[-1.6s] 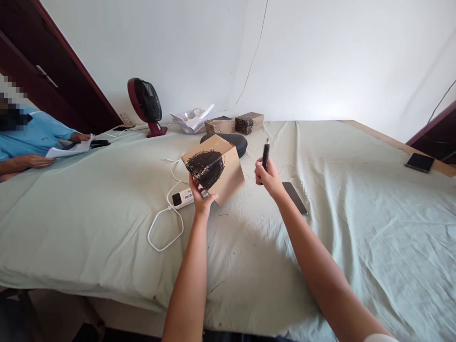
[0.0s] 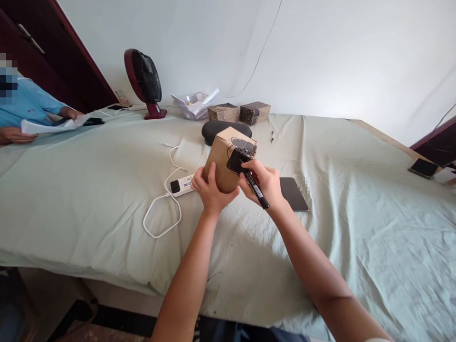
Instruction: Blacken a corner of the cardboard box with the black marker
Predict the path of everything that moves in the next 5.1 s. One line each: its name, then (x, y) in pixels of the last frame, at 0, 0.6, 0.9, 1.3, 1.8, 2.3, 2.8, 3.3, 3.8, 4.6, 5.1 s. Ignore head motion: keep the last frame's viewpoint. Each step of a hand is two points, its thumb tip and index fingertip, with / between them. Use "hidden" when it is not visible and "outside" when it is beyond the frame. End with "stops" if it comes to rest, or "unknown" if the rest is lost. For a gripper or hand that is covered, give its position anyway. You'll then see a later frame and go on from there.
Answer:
cardboard box with a blackened corner: (228, 160) (229, 163) (234, 167) (234, 168) (230, 160) (228, 159) (218, 162) (217, 162) (216, 161) (222, 163) (224, 164)
black marker: (255, 188) (264, 182) (272, 179) (285, 166) (268, 186) (281, 177) (267, 185) (255, 185) (269, 177) (262, 189) (262, 189)
black marker cap: (251, 181) (251, 181) (251, 181) (251, 181) (251, 181) (251, 181) (251, 181) (251, 181) (272, 166) (245, 191) (245, 191)
left hand: (235, 184)/(213, 164) (232, 184)/(204, 160) (231, 188)/(208, 161) (229, 190)/(209, 161) (233, 189)/(211, 164) (231, 186)/(207, 162) (222, 179)/(196, 163) (221, 178)/(195, 163) (220, 179)/(194, 163) (225, 183)/(200, 163) (220, 180)/(202, 162)
right hand: (244, 177)/(241, 172) (245, 176)/(246, 173) (249, 172)/(252, 172) (264, 156)/(268, 156) (248, 178)/(245, 177) (258, 161)/(259, 158) (266, 189)/(263, 182) (253, 186)/(253, 180) (273, 168)/(263, 168) (281, 196)/(295, 186) (293, 173)/(261, 168)

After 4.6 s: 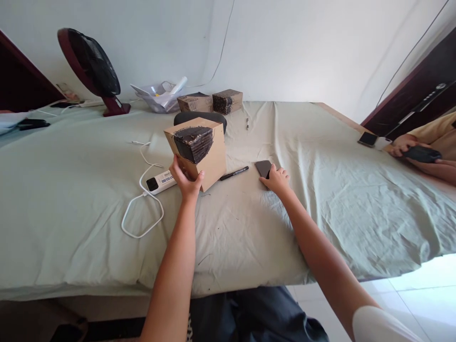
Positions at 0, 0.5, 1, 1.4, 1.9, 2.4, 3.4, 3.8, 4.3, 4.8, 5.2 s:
cardboard box with a blackened corner: (198, 152) (201, 153) (211, 143) (213, 149) (202, 150) (192, 151) (216, 145) (240, 115) (241, 111) (242, 110) (240, 117)
black smartphone: (266, 170) (255, 168) (186, 189) (179, 181) (196, 160) (227, 138) (278, 165) stops
left hand: (204, 171)/(175, 155) (199, 170)/(178, 154) (205, 176)/(182, 157) (195, 186)/(188, 170) unknown
right hand: (260, 177)/(271, 166) (263, 151)/(236, 151) (206, 148)/(168, 157) (190, 201)/(165, 171) (199, 156)/(176, 166) (234, 129)/(201, 137) (255, 165)/(253, 129) (283, 144)/(294, 88) (273, 141)/(295, 88) (289, 130)/(292, 86) (297, 133)/(302, 80)

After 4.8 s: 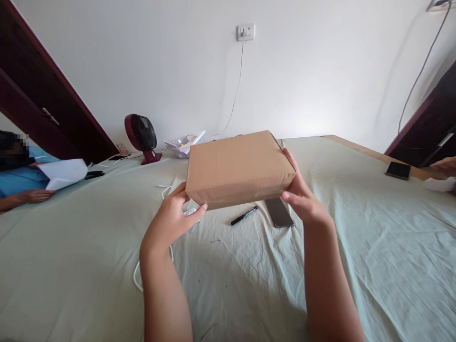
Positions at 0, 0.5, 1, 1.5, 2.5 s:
cardboard box with a blackened corner: (239, 171) (237, 178) (233, 185) (233, 177) (200, 168)
left hand: (205, 204)/(205, 197) (192, 200)/(204, 180) (202, 225)/(199, 184) (193, 203)/(192, 170) (198, 185)/(162, 160)
right hand: (279, 191)/(281, 149) (286, 195)/(288, 145) (262, 210)/(277, 152) (284, 167)/(268, 156) (245, 187)/(253, 158)

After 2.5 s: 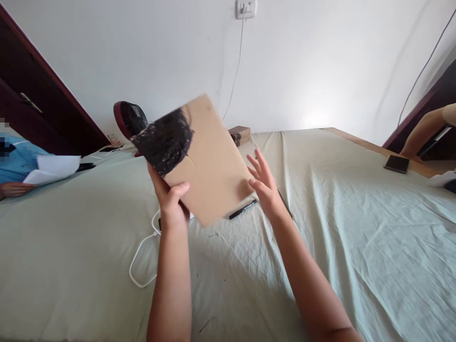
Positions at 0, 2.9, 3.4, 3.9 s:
cardboard box with a blackened corner: (196, 160) (210, 182) (201, 181) (199, 186)
black marker: (243, 209) (243, 209) (248, 203) (253, 197)
left hand: (193, 179)/(153, 151) (187, 169)/(189, 165) (182, 174)/(173, 157) (199, 182)/(169, 156)
right hand: (245, 181)/(254, 150) (243, 178)/(234, 169) unknown

